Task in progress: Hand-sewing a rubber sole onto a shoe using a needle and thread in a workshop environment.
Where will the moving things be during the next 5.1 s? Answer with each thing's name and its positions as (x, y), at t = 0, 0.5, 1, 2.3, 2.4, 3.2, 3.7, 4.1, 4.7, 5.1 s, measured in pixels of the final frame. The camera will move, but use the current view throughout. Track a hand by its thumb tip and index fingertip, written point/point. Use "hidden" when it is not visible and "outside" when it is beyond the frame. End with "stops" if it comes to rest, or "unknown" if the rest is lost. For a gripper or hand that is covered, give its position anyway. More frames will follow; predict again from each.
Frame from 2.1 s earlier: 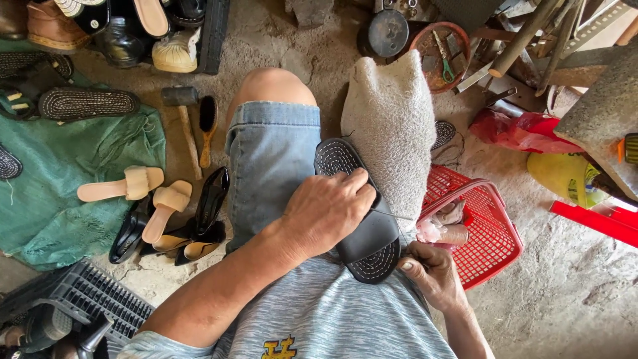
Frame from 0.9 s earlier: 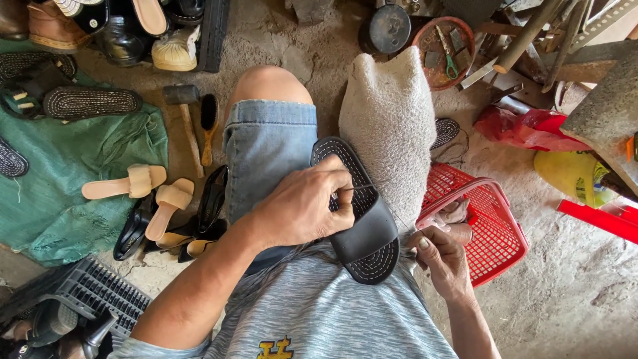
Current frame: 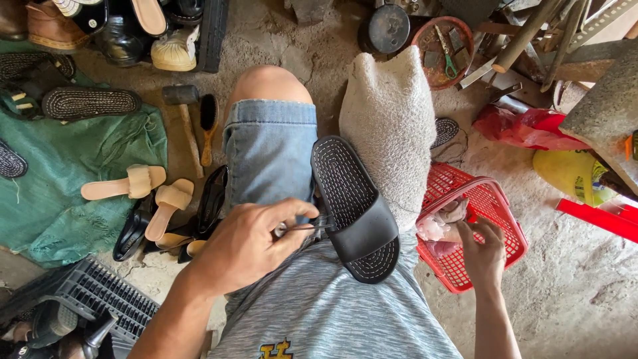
black slide sandal with white stitching: (355, 210) (355, 215) (357, 212) (381, 208) (380, 209) (379, 208) (379, 204) (378, 207) (388, 206) (377, 218)
sewing awl with hooked needle: (289, 228) (345, 215) (351, 212) (388, 224) (389, 222) (381, 228) (378, 229) hidden hidden hidden
thin dark sewing thread: (400, 223) (393, 212) (401, 215) hidden hidden hidden hidden hidden hidden hidden
left hand: (304, 227)/(311, 226) (339, 210)/(344, 208) (335, 214)/(344, 201) (365, 245)/(385, 218) (370, 247)/(387, 215) (378, 241)/(394, 212) (380, 236)/(391, 211) (357, 219)/(380, 208) (363, 208)/(388, 209) (345, 208)/(360, 200)
right hand: (461, 221)/(467, 223) (395, 212)/(391, 199) (467, 222)/(458, 238) (425, 215)/(418, 198) (423, 218)/(418, 199) (423, 218)/(419, 199) (417, 224)/(418, 201) (399, 233)/(406, 205) (406, 237)/(415, 211) (476, 202)/(486, 199)

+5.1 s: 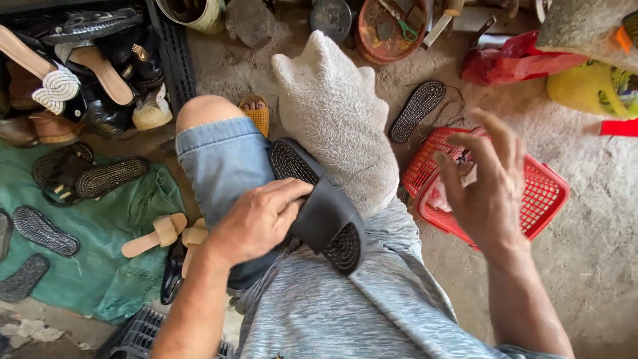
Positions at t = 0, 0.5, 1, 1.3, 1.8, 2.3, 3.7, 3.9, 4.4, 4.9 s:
black slide sandal with white stitching: (319, 206) (316, 209) (318, 210) (320, 209) (319, 206) (318, 206) (302, 216) (315, 212) (340, 200) (336, 198)
sewing awl with hooked needle: hidden hidden hidden hidden (300, 198) (240, 214) (244, 227) (248, 235) (315, 211) (319, 205)
thin dark sewing thread: hidden (364, 214) (345, 206) hidden hidden hidden hidden hidden hidden hidden
left hand: (299, 205)/(311, 193) (304, 203)/(320, 202) (309, 206)/(322, 201) (317, 205)/(305, 202) (327, 203)/(280, 200) (264, 212)/(220, 227) (273, 222)/(275, 230) (273, 234)/(272, 246) (298, 211)/(309, 211) (316, 210)/(315, 199)
right hand: (431, 157)/(441, 151) (391, 231)/(382, 233) (359, 216)/(347, 198) (370, 213)/(347, 202) (345, 230)/(342, 193) (355, 217)/(360, 208) (304, 243)/(312, 183) (329, 241)/(345, 216) (371, 209)/(363, 197) (366, 215)/(363, 195)

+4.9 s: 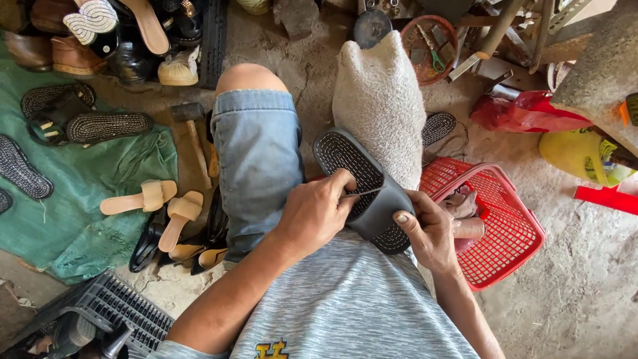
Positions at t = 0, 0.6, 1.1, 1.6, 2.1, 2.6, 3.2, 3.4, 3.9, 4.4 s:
black slide sandal with white stitching: (367, 193) (367, 196) (345, 198) (345, 198) (345, 198) (345, 198) (357, 193) (377, 187) (382, 198) (379, 195)
sewing awl with hooked needle: (356, 194) (328, 183) (291, 194) (291, 185) (323, 175) (333, 181) (306, 170) (295, 166) (385, 205) (389, 204)
thin dark sewing thread: hidden (360, 163) (371, 181) (379, 194) (386, 205) (389, 207) hidden hidden hidden hidden
left hand: (351, 199)/(352, 189) (346, 193)/(339, 192) (305, 203)/(311, 187) (313, 194)/(319, 195) (336, 184)/(330, 201) (342, 189)/(331, 203) (274, 178)/(267, 158) (289, 195)/(294, 164) (364, 223)/(377, 199) (385, 221)/(394, 195)
right hand: (396, 214)/(394, 196) (399, 211)/(386, 204) (419, 224)/(415, 222) (404, 198)/(405, 176) (435, 204)/(426, 226) (422, 211)/(426, 230) (395, 226)/(401, 183) (430, 197)/(419, 180) (432, 192)/(419, 180) (430, 192)/(415, 175)

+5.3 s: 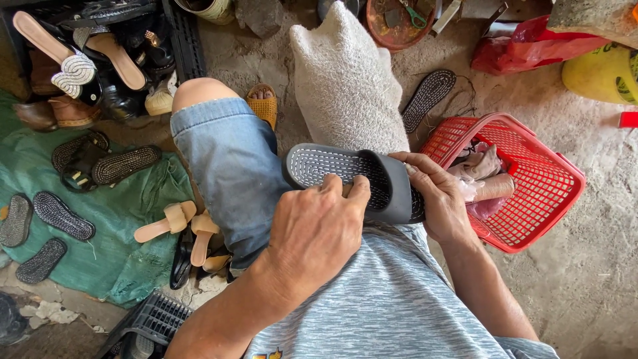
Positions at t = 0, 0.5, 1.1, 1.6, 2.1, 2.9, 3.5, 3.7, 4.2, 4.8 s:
black slide sandal with white stitching: (357, 183) (357, 183) (344, 190) (343, 187) (334, 177) (316, 198) (318, 196) stops
sewing awl with hooked needle: (347, 189) (346, 189) hidden hidden hidden hidden hidden hidden hidden (297, 197)
thin dark sewing thread: hidden hidden hidden hidden hidden (386, 143) (397, 168) (398, 169) (398, 167) (398, 163)
left hand: (353, 200)/(357, 174) (352, 201)/(356, 173) (323, 210)/(339, 191) (321, 205)/(341, 192) (311, 196)/(327, 184) (318, 209)/(303, 201) (323, 208)/(304, 204) (325, 209)/(304, 203) (332, 213)/(313, 201) (333, 213)/(284, 200)
right hand: (410, 169)/(394, 157) (410, 169)/(393, 157) (386, 197)/(384, 168) (383, 195)/(377, 170) (363, 217)/(371, 186) (365, 208)/(360, 202) (361, 200)/(350, 188) (364, 205)/(349, 188) (371, 207)/(345, 199) (359, 207)/(340, 191)

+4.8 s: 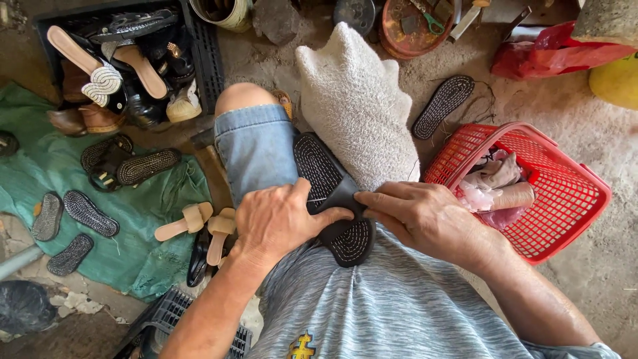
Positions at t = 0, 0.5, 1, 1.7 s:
black slide sandal with white stitching: (334, 199) (330, 202) (324, 209) (324, 209)
sewing awl with hooked needle: (311, 201) (265, 213) (278, 208) (275, 204)
thin dark sewing thread: (413, 170) hidden hidden (298, 191)
left hand: (347, 218)/(298, 204) (289, 221)/(250, 224) (287, 209)/(261, 213) (305, 205)/(297, 180)
right hand: (372, 212)/(354, 197) (357, 228)/(359, 181) (352, 203)/(349, 175) (306, 194)/(304, 190)

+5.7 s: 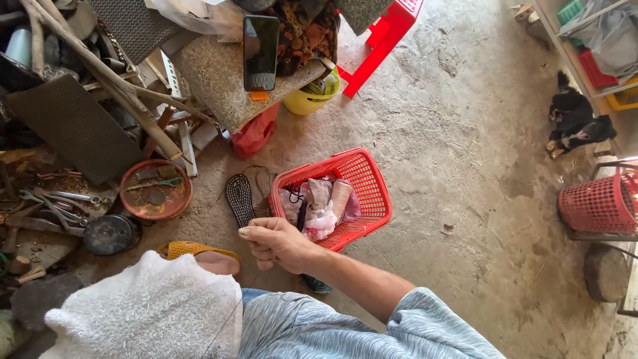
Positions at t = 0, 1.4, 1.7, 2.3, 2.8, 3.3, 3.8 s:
thin dark sewing thread: (225, 321) hidden outside outside outside stops
right hand: (244, 233)/(254, 243) outside outside outside outside outside outside

